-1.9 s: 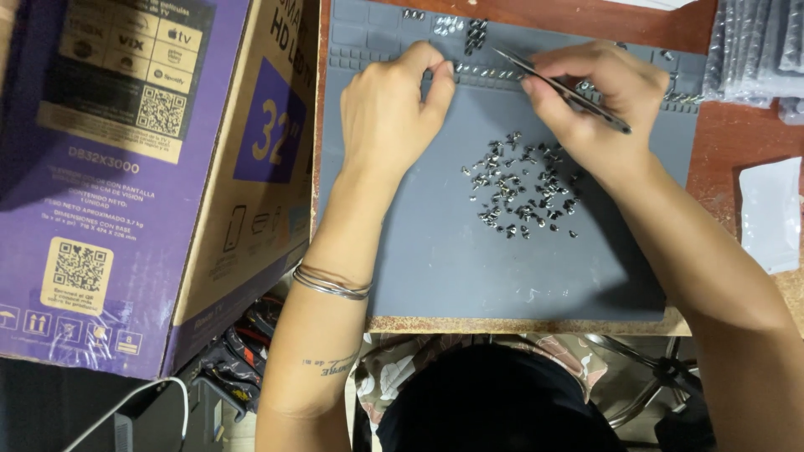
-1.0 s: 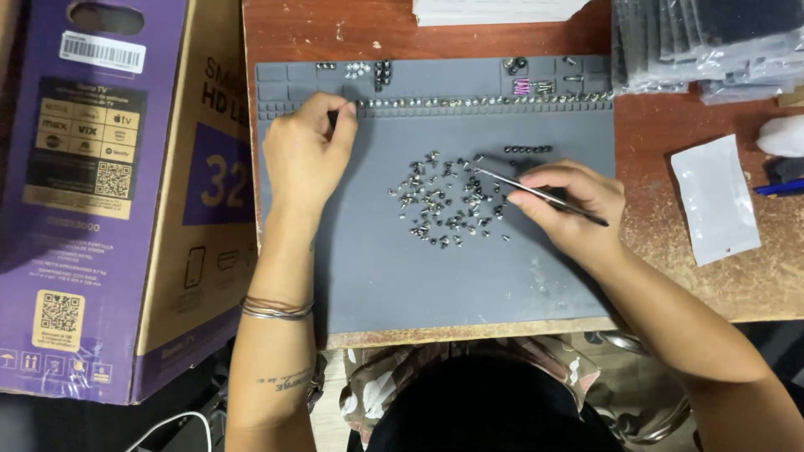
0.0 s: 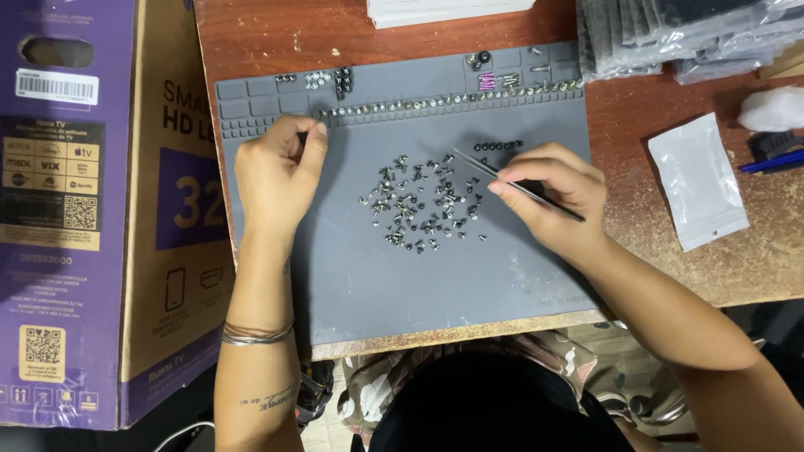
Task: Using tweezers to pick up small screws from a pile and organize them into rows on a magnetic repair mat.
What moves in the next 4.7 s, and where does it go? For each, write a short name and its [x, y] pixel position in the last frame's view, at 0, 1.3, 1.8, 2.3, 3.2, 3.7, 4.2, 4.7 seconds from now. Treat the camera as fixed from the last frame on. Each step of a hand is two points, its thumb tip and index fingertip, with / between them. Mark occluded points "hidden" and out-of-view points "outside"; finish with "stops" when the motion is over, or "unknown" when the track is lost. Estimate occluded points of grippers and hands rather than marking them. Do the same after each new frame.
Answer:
metal tweezers: [519, 186] [512, 173] [505, 179] [490, 186] stops
right hand: [491, 181]/[499, 173] [485, 170]/[494, 162] [479, 177]/[485, 169] [467, 186]/[466, 174] [469, 186]/[471, 176] stops

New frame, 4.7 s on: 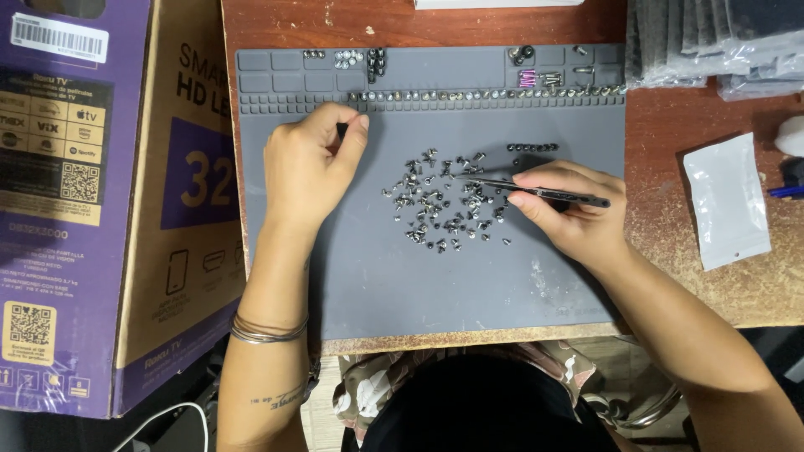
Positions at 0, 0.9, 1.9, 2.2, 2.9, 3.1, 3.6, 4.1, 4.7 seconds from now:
metal tweezers: [533, 190] [537, 192] [553, 186] [591, 180] [581, 196] [586, 193] [626, 166] [600, 198] [596, 208]
right hand: [509, 188]/[515, 179] [510, 189]/[517, 179] [522, 181]/[535, 168] [559, 171]/[553, 172] [560, 183]/[548, 199] [561, 182]/[549, 197] [583, 158]/[600, 145] [573, 190]/[583, 183] [557, 209]/[569, 201]

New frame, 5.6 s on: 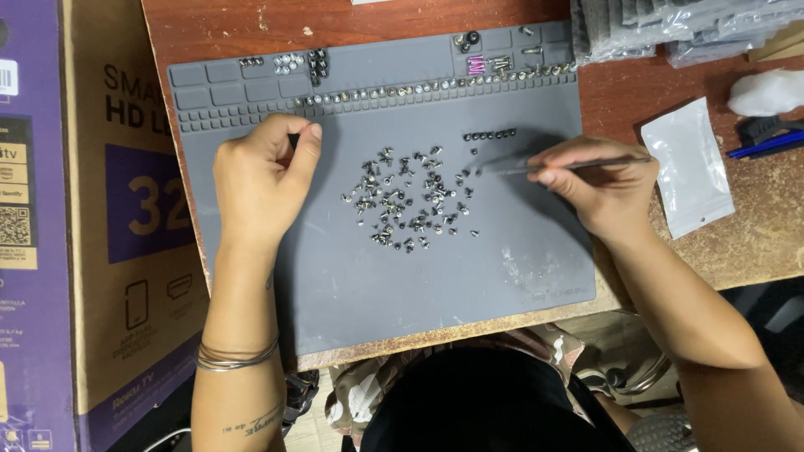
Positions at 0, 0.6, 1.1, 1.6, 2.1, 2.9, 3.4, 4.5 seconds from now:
metal tweezers: [568, 166] [567, 151] [566, 155] [562, 161] [552, 172] [542, 180] [539, 179] [563, 151]
small dark screw: [479, 172] [482, 149] [480, 154] [475, 163] stops
small dark screw: hidden hidden hidden [463, 175] [463, 175] [463, 175] [460, 180] [480, 149]
right hand: [527, 175]/[538, 168] [539, 157]/[546, 145] [538, 159]/[547, 148] [531, 169]/[539, 159] [516, 175]/[528, 163] [508, 186]/[519, 173] [505, 186]/[515, 174] [534, 155]/[541, 147]

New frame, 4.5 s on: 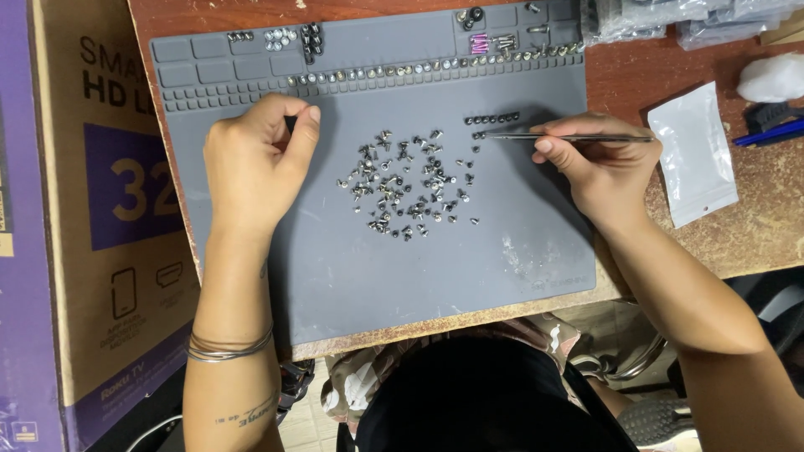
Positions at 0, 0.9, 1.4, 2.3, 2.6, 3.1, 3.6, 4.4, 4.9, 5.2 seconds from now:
metal tweezers: [569, 137] [576, 161] [537, 191] [541, 187] [571, 152] [563, 156] [569, 158] [562, 168] [573, 151] [573, 153]
small dark screw: hidden [454, 202] [454, 202] [458, 201] [481, 158] [475, 163] stops
small dark screw: hidden [469, 178] [469, 178] [469, 178] [469, 178] [469, 178] [469, 178] [473, 182] [482, 161] [483, 162]
right hand: [538, 141]/[546, 132] [542, 165]/[552, 152] [507, 210]/[514, 190] [512, 207]/[519, 191] [539, 163]/[545, 155] [530, 165]/[540, 155] [531, 167]/[542, 154] [528, 179]/[537, 169] [536, 159]/[547, 153] [534, 160]/[546, 154]

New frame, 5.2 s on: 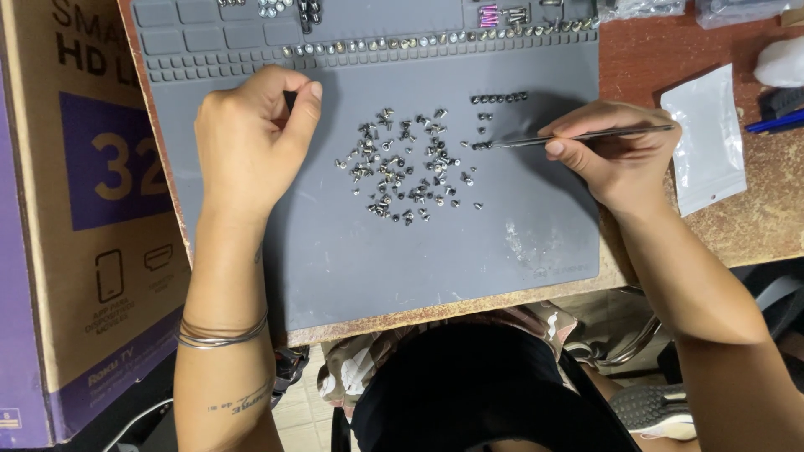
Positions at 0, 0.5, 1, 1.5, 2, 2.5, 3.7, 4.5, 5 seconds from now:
metal tweezers: [584, 136] [584, 159] [544, 180] [543, 181] [514, 190] [576, 161] [591, 120] [531, 187] [493, 204]
small dark screw: hidden hidden hidden hidden [430, 195] [477, 168] [499, 143] stops
right hand: [543, 143]/[556, 136] [547, 163]/[556, 157] [516, 197]/[523, 177] [510, 200]/[518, 181] [483, 209]/[490, 188] [543, 173]/[553, 166] [559, 133]/[566, 120] [514, 201]/[520, 179] [470, 221]/[472, 199]

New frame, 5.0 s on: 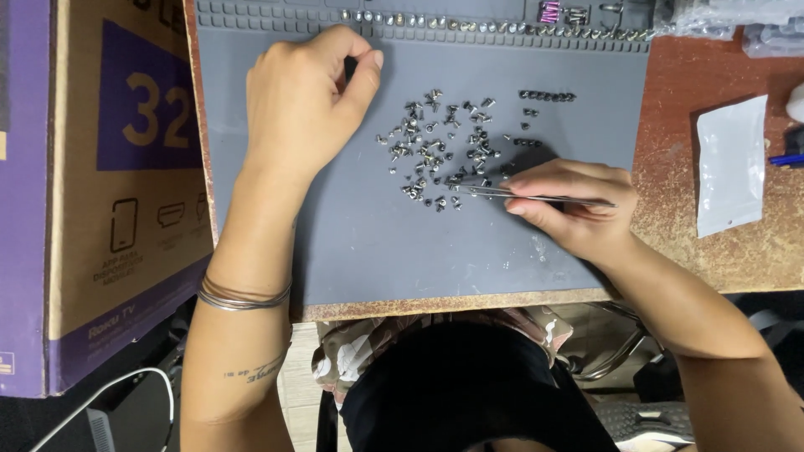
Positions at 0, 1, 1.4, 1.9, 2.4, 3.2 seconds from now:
metal tweezers: [536, 196] [532, 197] [540, 194] [646, 128] [672, 122] [649, 131]
small dark screw: hidden [456, 186] [495, 164] [553, 132] [579, 139] [561, 146]
left hand: [368, 57]/[359, 76] [372, 57]/[362, 79] [377, 62]/[369, 70] [371, 58]/[369, 68] [360, 54]/[363, 66] [371, 40]/[378, 50]
right hand: [509, 211]/[516, 188] [501, 210]/[510, 188] [504, 196]/[510, 185] [622, 131]/[630, 126] [647, 128]/[652, 121] [628, 140]/[636, 126]

